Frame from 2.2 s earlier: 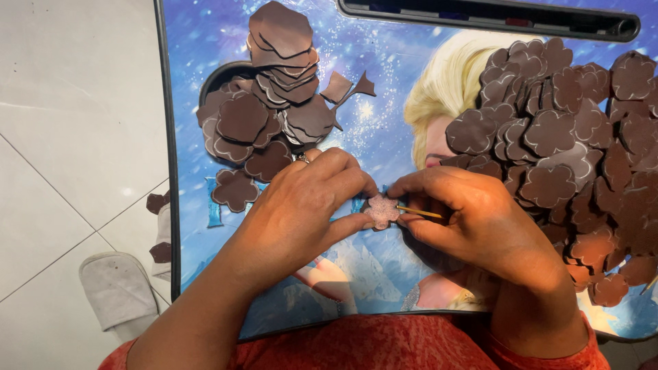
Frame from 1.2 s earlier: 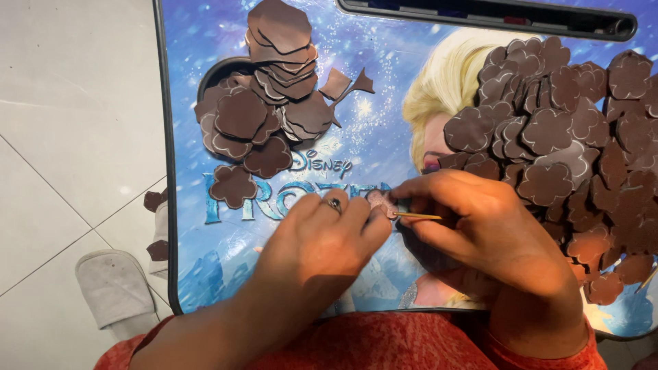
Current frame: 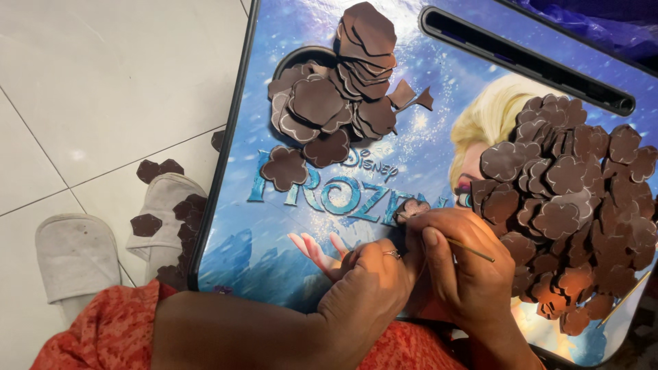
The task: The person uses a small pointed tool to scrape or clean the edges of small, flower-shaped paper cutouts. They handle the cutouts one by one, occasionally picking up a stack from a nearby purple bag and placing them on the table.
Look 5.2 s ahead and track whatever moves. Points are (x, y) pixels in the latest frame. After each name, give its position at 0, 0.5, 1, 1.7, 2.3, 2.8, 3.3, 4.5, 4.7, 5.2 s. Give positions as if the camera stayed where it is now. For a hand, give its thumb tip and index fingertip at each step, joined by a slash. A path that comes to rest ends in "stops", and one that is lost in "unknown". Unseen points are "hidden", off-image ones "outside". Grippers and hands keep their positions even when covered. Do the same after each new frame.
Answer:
thin gold pen refill tool: (458, 243) (467, 241) (465, 238) (479, 229) (480, 233) (491, 234) (487, 239) (481, 252) (475, 253) (483, 254)
small pinkish flower template: (414, 212) (415, 213) (413, 212) (409, 215) (412, 215) (415, 218) (416, 221) (430, 226) stops
left hand: (362, 267)/(361, 250) (355, 265)/(357, 244) (347, 260)/(362, 250) (360, 264)/(391, 242) (381, 260)/(407, 224) (370, 257)/(406, 224) (369, 258)/(405, 222) (406, 244)/(422, 228) (406, 244)/(426, 224) (406, 245)/(428, 224)
right hand: (429, 226)/(423, 221) (435, 223)/(426, 220) (437, 218)/(431, 215) (453, 210)/(442, 208) (454, 214)/(446, 215) (469, 215)/(454, 215) (464, 219)/(455, 220) (460, 238)/(447, 243) (454, 238)/(444, 242) (464, 237)/(454, 240)

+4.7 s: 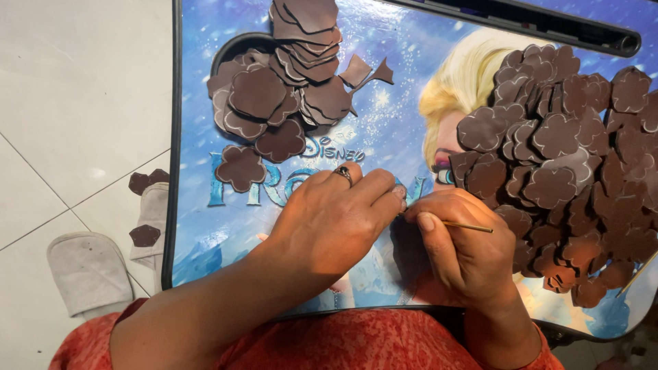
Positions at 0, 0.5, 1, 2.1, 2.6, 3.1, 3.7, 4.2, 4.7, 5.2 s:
thin gold pen refill tool: (450, 223) (460, 222) (438, 230) (433, 240) (489, 213) (508, 220) (443, 207) (391, 299) (394, 299) (391, 285)
small pinkish flower template: (399, 199) (399, 202) (397, 205) (390, 202) (389, 205) (384, 184) (360, 149) stops
left hand: (374, 221)/(394, 197) (375, 223)/(396, 197) (385, 216)/(389, 204) (373, 210)/(386, 204) (389, 217)/(388, 191) (377, 187)/(370, 169) (351, 140)/(349, 124) (351, 138)/(349, 121) (352, 142)/(352, 124) (353, 142)/(354, 124)
right hand: (425, 209)/(416, 214) (437, 206)/(428, 212) (415, 219)/(409, 221) (406, 228)/(400, 222) (478, 201)/(448, 203) (499, 213)/(470, 215) (440, 200)/(430, 186) (370, 270)/(372, 251) (375, 259)/(383, 252) (377, 254)/(376, 231)

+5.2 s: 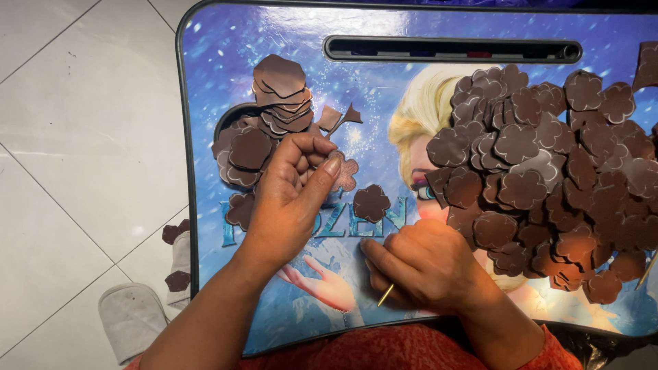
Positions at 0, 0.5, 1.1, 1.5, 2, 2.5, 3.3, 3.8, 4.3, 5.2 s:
thin gold pen refill tool: (390, 291) (408, 213) (399, 224) (378, 210) (370, 190) (372, 186) (487, 92) (376, 165) (370, 169) (407, 163)
small pinkish flower template: (342, 174) (352, 180) (352, 185) (352, 184) (342, 164) (333, 138) (368, 161) (373, 170) (371, 169) (435, 145)
brown leather cutout: (371, 203) (371, 203) (369, 205) (361, 209) (359, 206) (364, 201) (450, 91) (447, 86) stops
brown leather cutout: (280, 75) (280, 75) (280, 75) (280, 75) (280, 75) (280, 75) (280, 75) (280, 75) (291, 60) (398, 189)
left hand: (334, 165)/(332, 150) (349, 173)/(350, 158) (350, 176)/(356, 164) (350, 178)/(355, 163) (340, 165)/(339, 147) (329, 143)/(327, 121) (358, 173)/(367, 149) (347, 160)/(340, 129) (309, 86)/(304, 58) (391, 204)/(385, 153)
right hand: (374, 263)/(368, 241) (371, 218)/(402, 173) (373, 220)/(391, 185) (368, 220)/(372, 188) (364, 214)/(361, 189) (371, 211)/(366, 184) (463, 90)/(479, 64) (376, 168)/(379, 166) (372, 164)/(385, 158) (455, 141)/(443, 133)

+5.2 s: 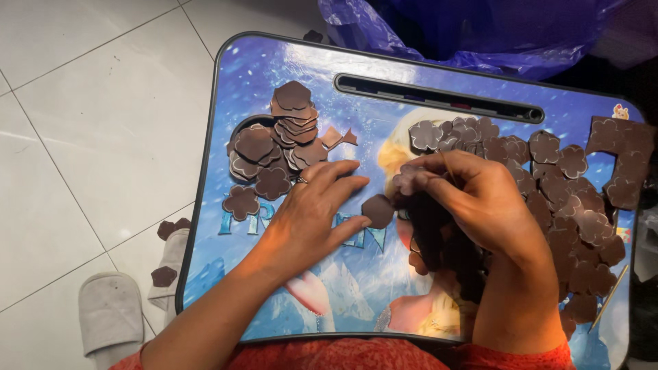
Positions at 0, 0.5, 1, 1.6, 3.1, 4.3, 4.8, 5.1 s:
thin gold pen refill tool: (384, 192) (401, 191) (398, 193) (395, 196) (409, 229) (403, 238) (400, 232) (400, 224)
small pinkish flower template: (408, 180) (376, 213) (374, 212) (373, 211) (378, 208) stops
left hand: (365, 224)/(364, 180) (359, 223)/(361, 196) (356, 220)/(359, 194) (354, 209)/(357, 187) (365, 220)/(378, 199) (354, 261)/(350, 259) (356, 263)/(351, 261) (356, 261)/(354, 252)
right hand: (424, 178)/(416, 171) (389, 207)/(382, 195) (385, 204)/(376, 190) (381, 206)/(378, 192) (391, 225)/(397, 203) (378, 223)/(378, 221) (379, 219)/(379, 219) (379, 210)/(380, 211)

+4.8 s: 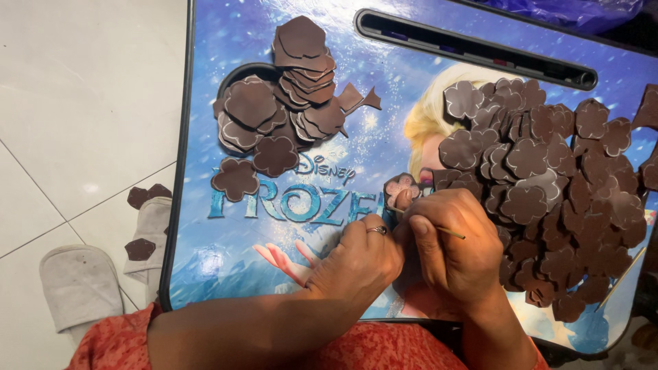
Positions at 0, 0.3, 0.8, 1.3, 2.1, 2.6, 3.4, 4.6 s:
thin gold pen refill tool: (440, 228) (441, 219) (437, 213) (439, 212) (443, 210) (451, 204) (460, 209) (470, 219)
left hand: (372, 249)/(367, 247) (374, 248)/(372, 239) (374, 252)/(370, 241) (374, 250)/(368, 244) (373, 248)/(374, 226) (383, 246)/(391, 199) (383, 238)/(398, 193) (384, 235)/(407, 190)
right hand: (414, 211)/(414, 211) (415, 201)/(417, 202) (414, 196)/(414, 194) (415, 193)/(414, 193) (420, 191)/(419, 191) (429, 185)/(428, 187) (440, 191)/(440, 194) (452, 201)/(451, 203)

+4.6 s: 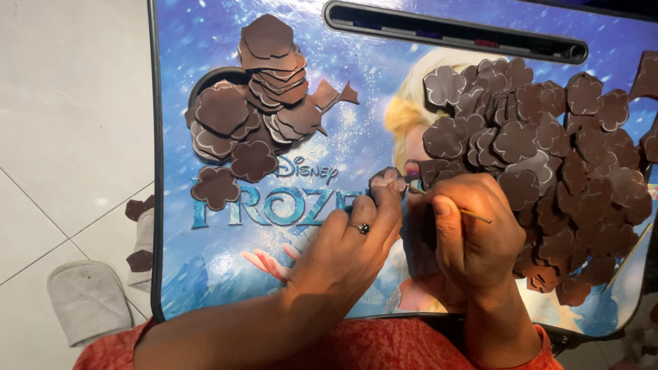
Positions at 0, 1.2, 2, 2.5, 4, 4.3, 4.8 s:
thin gold pen refill tool: (456, 209) (449, 213) (432, 220) (424, 221) (425, 195) (422, 195) (460, 207)
left hand: (372, 230)/(392, 184) (384, 199)/(388, 184) (369, 200)/(387, 180) (370, 198)/(386, 179) (359, 227)/(373, 187) (358, 230)/(371, 188) (360, 223)/(378, 183)
right hand: (437, 191)/(437, 193) (434, 199)/(432, 201) (413, 207)/(414, 207) (405, 210)/(406, 210) (413, 181)/(411, 183) (410, 183)/(407, 184) (459, 192)/(441, 191)

